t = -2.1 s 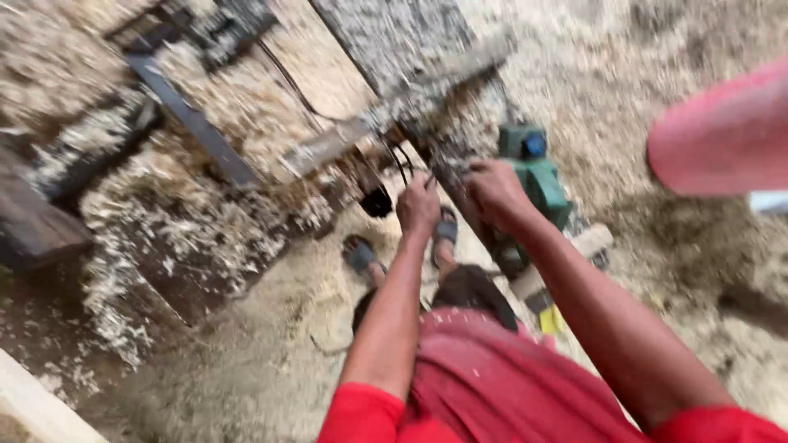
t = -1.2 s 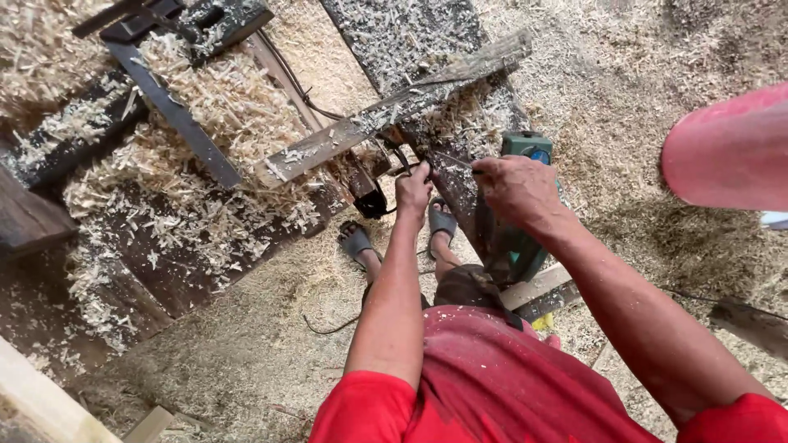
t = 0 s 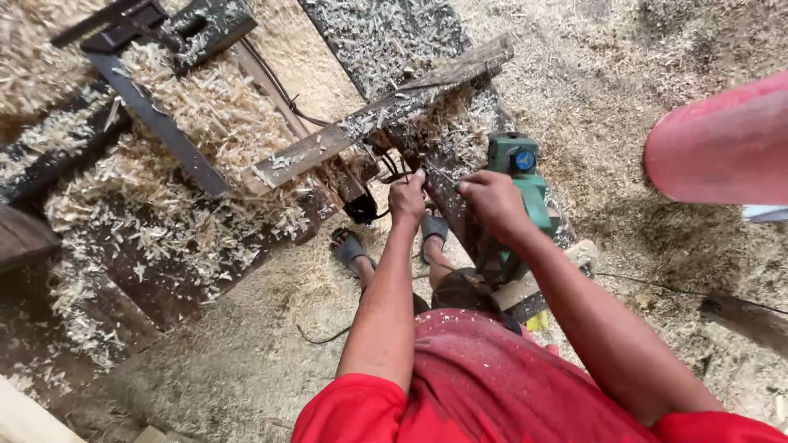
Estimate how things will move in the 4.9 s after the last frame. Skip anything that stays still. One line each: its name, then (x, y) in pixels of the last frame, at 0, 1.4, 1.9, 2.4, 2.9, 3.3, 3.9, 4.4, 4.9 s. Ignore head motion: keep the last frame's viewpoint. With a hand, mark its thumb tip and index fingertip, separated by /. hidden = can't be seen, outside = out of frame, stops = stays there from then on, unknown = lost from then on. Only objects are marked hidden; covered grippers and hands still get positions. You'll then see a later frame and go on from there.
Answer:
green and black screwdriver: (461, 186) (455, 186) (462, 180) (459, 168) (443, 170) (466, 163) stops
black power cord with knotted tie: (401, 174) (399, 167) (392, 164) (392, 162) (394, 166) (392, 161) stops
left hand: (420, 170)/(427, 186) (421, 167)/(426, 181) (413, 163)/(418, 177) (410, 164)/(418, 175) (413, 165)/(419, 179) (409, 159)/(418, 173) stops
right hand: (465, 184)/(464, 178) (455, 197)/(458, 182) (465, 191)/(464, 178) (459, 177)/(458, 166) (448, 182)/(450, 175) (464, 169)/(462, 164) (460, 177)/(458, 167) (463, 172)/(460, 160) (467, 176)/(462, 164)

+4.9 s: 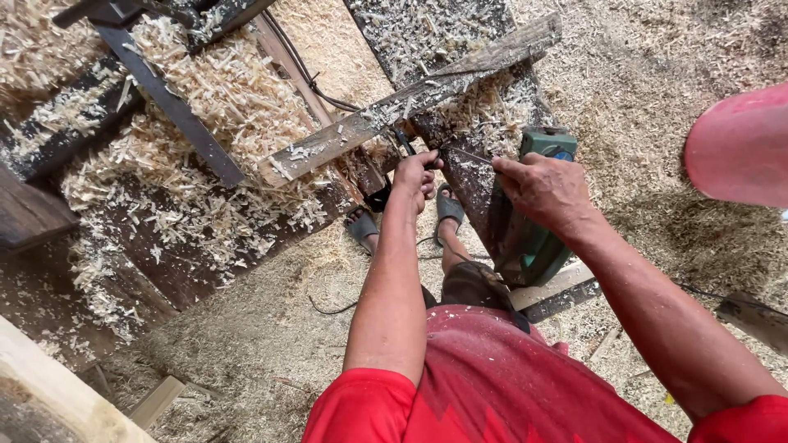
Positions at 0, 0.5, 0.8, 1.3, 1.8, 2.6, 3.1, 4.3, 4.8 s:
green and black screwdriver: (492, 164) (495, 161) (494, 158) (467, 157) (505, 146) (477, 155) (481, 138) (475, 154) (495, 153)
right hand: (498, 179)/(494, 165) (502, 178)/(498, 163) (502, 175)/(497, 159) (482, 170)/(483, 168) (500, 147)/(497, 144) (483, 155)/(476, 151) (495, 144)/(498, 147) (484, 157)/(480, 159) (493, 160)/(488, 151)

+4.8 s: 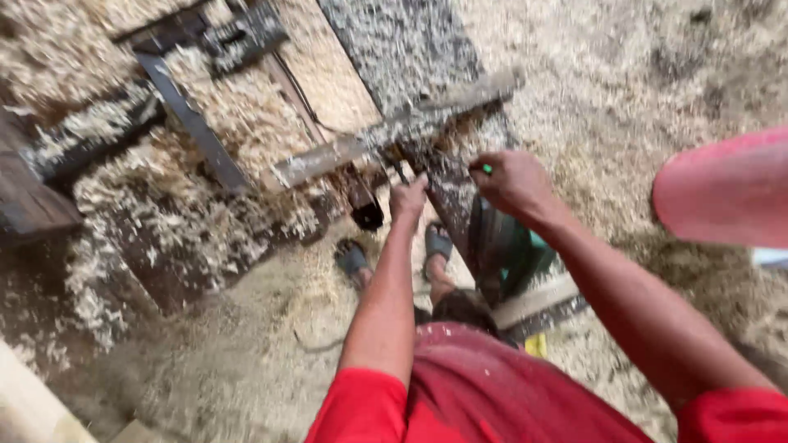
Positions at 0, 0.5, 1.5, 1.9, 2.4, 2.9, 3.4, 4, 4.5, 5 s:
green and black screwdriver: (472, 165) (464, 173) (435, 177) (496, 169) (480, 177) (463, 160) (451, 171) stops
black power cord with knotted tie: (404, 176) (400, 166) (401, 170) (399, 172) (395, 185) (398, 197) (404, 200) (412, 205) (390, 213) (382, 221)
left hand: (423, 177)/(422, 193) (418, 169)/(424, 181) (422, 169)/(426, 184) (419, 172)/(424, 182) (401, 195)/(404, 186) (393, 223)/(394, 209) (388, 214)/(401, 207) (396, 245)/(402, 247) (368, 259)/(368, 252) (372, 233)/(386, 231)
right hand: (470, 172)/(466, 167) (468, 186)/(465, 176) (448, 189)/(455, 188) (493, 179)/(492, 171) (493, 196)/(497, 168) (460, 184)/(468, 153) (417, 212)/(410, 211) (430, 197)/(429, 191) (401, 222)/(395, 215) (387, 227)/(381, 219)

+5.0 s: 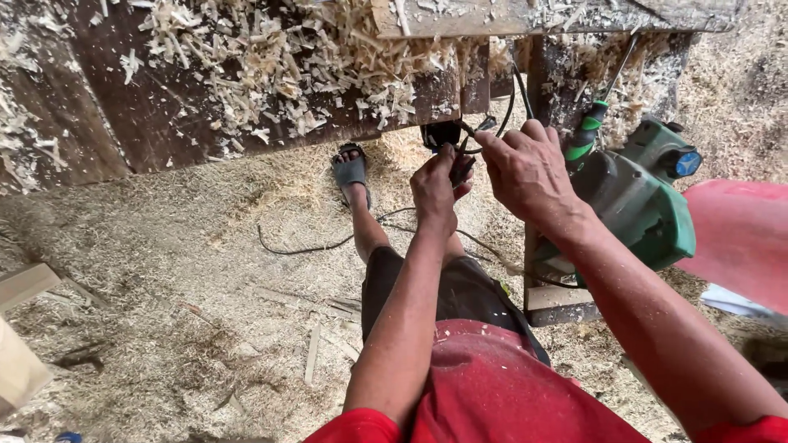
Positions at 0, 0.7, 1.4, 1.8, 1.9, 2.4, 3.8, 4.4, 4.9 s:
black power cord with knotted tie: (473, 138) (471, 136) (477, 138) (494, 135) (494, 136) (492, 135) (483, 145) (483, 143) (478, 137)
left hand: (446, 147)/(461, 152) (446, 146)/(457, 152) (454, 145)/(463, 152) (453, 144)/(463, 151) (453, 144)/(462, 150) (443, 154)/(442, 155) (462, 153)/(465, 147) (456, 153)/(457, 145) (456, 143)/(458, 135)
right hand: (485, 149)/(481, 134) (477, 144)/(482, 147) (484, 154)/(481, 134) (509, 149)/(514, 140) (509, 157)/(508, 143) (520, 158)/(516, 149) (481, 172)/(474, 152) (478, 175)/(466, 154) (474, 158)/(465, 146)

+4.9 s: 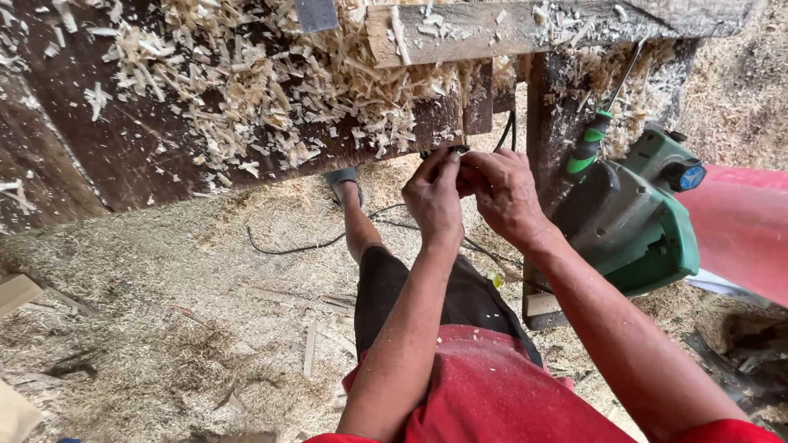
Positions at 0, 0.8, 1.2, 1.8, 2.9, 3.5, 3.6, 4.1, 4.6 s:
black power cord with knotted tie: (473, 151) (506, 140) (496, 148) (492, 151) (469, 152) (469, 154) (469, 155) (471, 152) (452, 151)
left hand: (449, 157)/(452, 147) (441, 157)/(450, 160) (447, 156)/(453, 164) (454, 153)/(452, 167) (449, 150)/(444, 168) (450, 151)/(441, 169) (449, 153)/(437, 167) (448, 146)/(434, 154) (380, 184)/(386, 183)
right hand: (469, 174)/(459, 161) (457, 171)/(452, 158) (459, 173)/(457, 157) (463, 168)/(461, 155) (457, 177)/(458, 155) (457, 180)/(460, 155) (456, 179)/(460, 155) (456, 170)/(461, 156) (457, 161)/(458, 156)

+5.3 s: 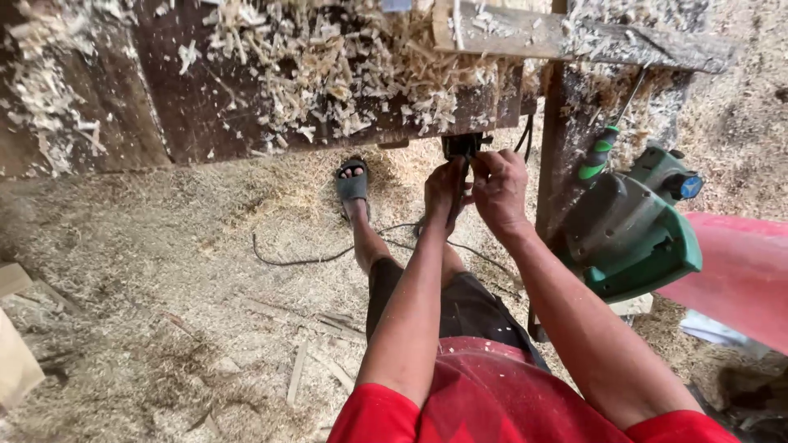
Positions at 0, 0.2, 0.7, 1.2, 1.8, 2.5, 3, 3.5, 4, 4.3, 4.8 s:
black power cord with knotted tie: (474, 158) (467, 155) (473, 156) (465, 156) (468, 154) (468, 155) (465, 150) (483, 142) (562, 111) (575, 97) (559, 63)
left hand: (459, 158)/(469, 164) (455, 157)/(461, 171) (454, 165)/(464, 172) (453, 165)/(463, 175) (453, 161)/(461, 171) (449, 163)/(461, 171) (449, 163)/(461, 173) (448, 164)/(458, 167) (389, 234)/(385, 233) (401, 279)/(390, 263) (289, 116)/(273, 95)
right hand: (476, 160)/(476, 158) (474, 160)/(473, 158) (476, 161)/(474, 164) (487, 144)/(481, 154) (478, 143)/(480, 149) (475, 146)/(479, 151) (471, 142)/(473, 154) (506, 139)/(512, 149) (583, 129)/(590, 121) (593, 116)/(597, 111) (610, 87)/(622, 88)

